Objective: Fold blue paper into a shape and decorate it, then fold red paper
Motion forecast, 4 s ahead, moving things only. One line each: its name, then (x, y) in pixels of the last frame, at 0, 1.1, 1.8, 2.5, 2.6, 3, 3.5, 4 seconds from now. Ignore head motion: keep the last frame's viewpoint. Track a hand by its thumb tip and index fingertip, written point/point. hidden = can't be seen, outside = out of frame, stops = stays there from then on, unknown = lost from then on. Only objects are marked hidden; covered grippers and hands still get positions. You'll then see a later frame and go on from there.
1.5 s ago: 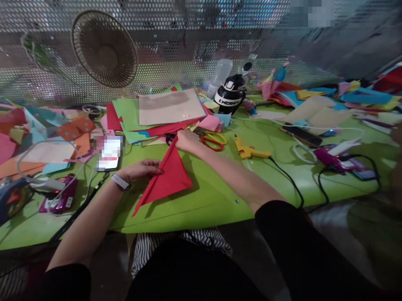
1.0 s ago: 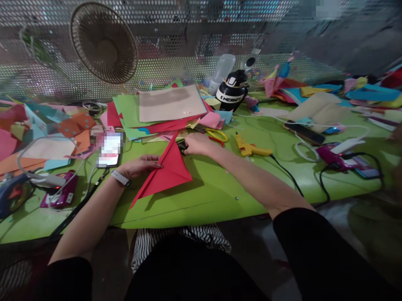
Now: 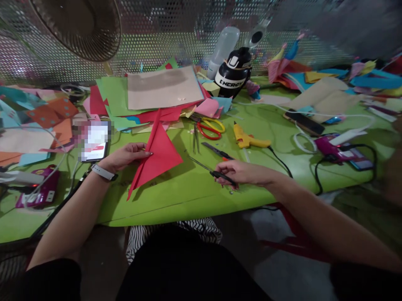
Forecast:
left hand: (153, 155)/(153, 153) (160, 156)/(160, 152) (160, 157)/(160, 154) (160, 158)/(161, 155) stops
right hand: (213, 183)/(218, 181) (211, 178)/(216, 183) (206, 181)/(212, 184) (205, 181)/(213, 185) (205, 181)/(213, 185) stops

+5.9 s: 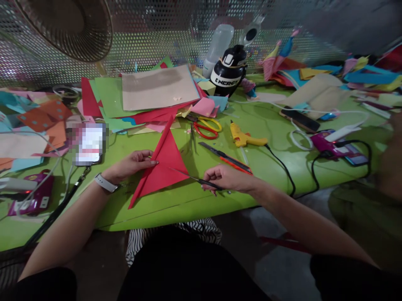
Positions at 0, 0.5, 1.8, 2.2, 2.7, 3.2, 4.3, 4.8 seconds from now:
folded red paper: (165, 166) (166, 167) (171, 165) stops
right hand: (199, 192)/(205, 190) (196, 191)/(201, 189) (190, 187)/(199, 187) stops

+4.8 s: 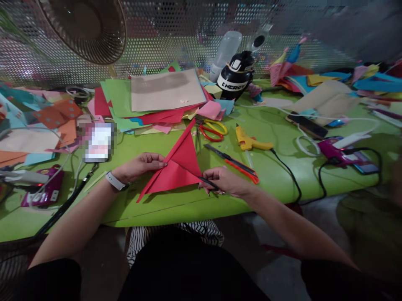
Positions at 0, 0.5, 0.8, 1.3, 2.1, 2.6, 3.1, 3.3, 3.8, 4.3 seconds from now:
folded red paper: (178, 166) (179, 166) (179, 166) (157, 145) (165, 156) (158, 163) (164, 160) (165, 162) (165, 167) (167, 168)
black-handled scissors: (200, 178) (201, 178) (202, 178) (195, 158) (189, 144) (184, 144) (187, 133) stops
left hand: (166, 166)/(167, 166) (167, 167)/(168, 166) (168, 166)/(167, 166) (147, 143)/(146, 143) (154, 157)/(156, 152) (147, 160)/(153, 153) (152, 155)/(157, 146) (154, 156)/(159, 148) (157, 159)/(163, 155) (156, 157)/(161, 153)
right hand: (196, 188)/(202, 188) (196, 189)/(203, 188) (196, 188)/(205, 187) (193, 165)/(196, 163) (189, 152)/(174, 147) (185, 155)/(181, 153) (186, 155)/(175, 141) (183, 159)/(168, 155) (178, 165)/(173, 165) (176, 164)/(176, 165)

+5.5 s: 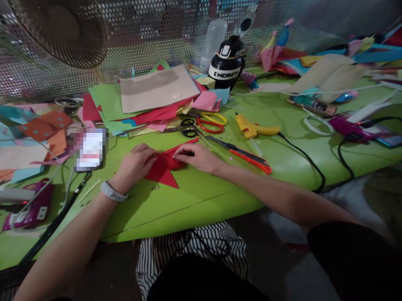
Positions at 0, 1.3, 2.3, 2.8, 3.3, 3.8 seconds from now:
left hand: (155, 158)/(158, 154) (155, 158)/(159, 155) (155, 158)/(159, 154) (155, 159)/(159, 154) (154, 168)/(157, 162) (151, 169)/(159, 158)

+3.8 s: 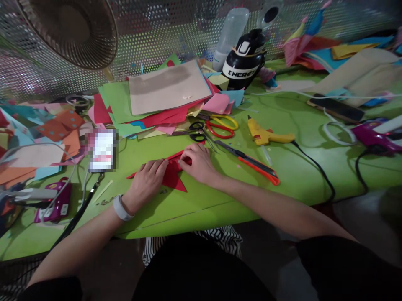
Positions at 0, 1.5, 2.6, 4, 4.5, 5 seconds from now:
left hand: (160, 173)/(168, 162) (176, 188)/(176, 170) (178, 191)/(178, 167) (181, 194)/(179, 171) (182, 196)/(180, 171) (169, 182)/(168, 159)
right hand: (179, 161)/(182, 163) (179, 161)/(182, 163) (188, 187)/(186, 161) (182, 170)/(190, 169) (196, 165)/(199, 164) (186, 181)/(193, 175)

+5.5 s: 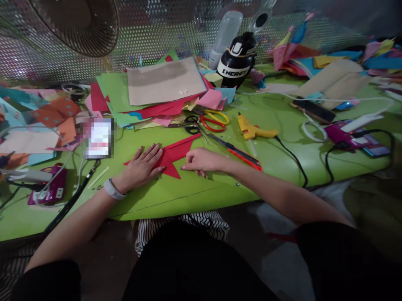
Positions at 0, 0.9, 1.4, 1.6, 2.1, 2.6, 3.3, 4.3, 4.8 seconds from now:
left hand: (163, 170)/(165, 149) (162, 167)/(164, 150) (160, 163)/(163, 148) (161, 164)/(163, 147) (164, 166)/(164, 149) (163, 165)/(164, 150) (162, 167)/(170, 162) (162, 171)/(169, 160) (170, 180)/(168, 160)
right hand: (180, 169)/(188, 168) (169, 163)/(169, 163) (167, 161)/(171, 160) (167, 160)/(164, 154) (167, 169)/(165, 158) (170, 158)/(166, 153) (176, 158)/(171, 157) stops

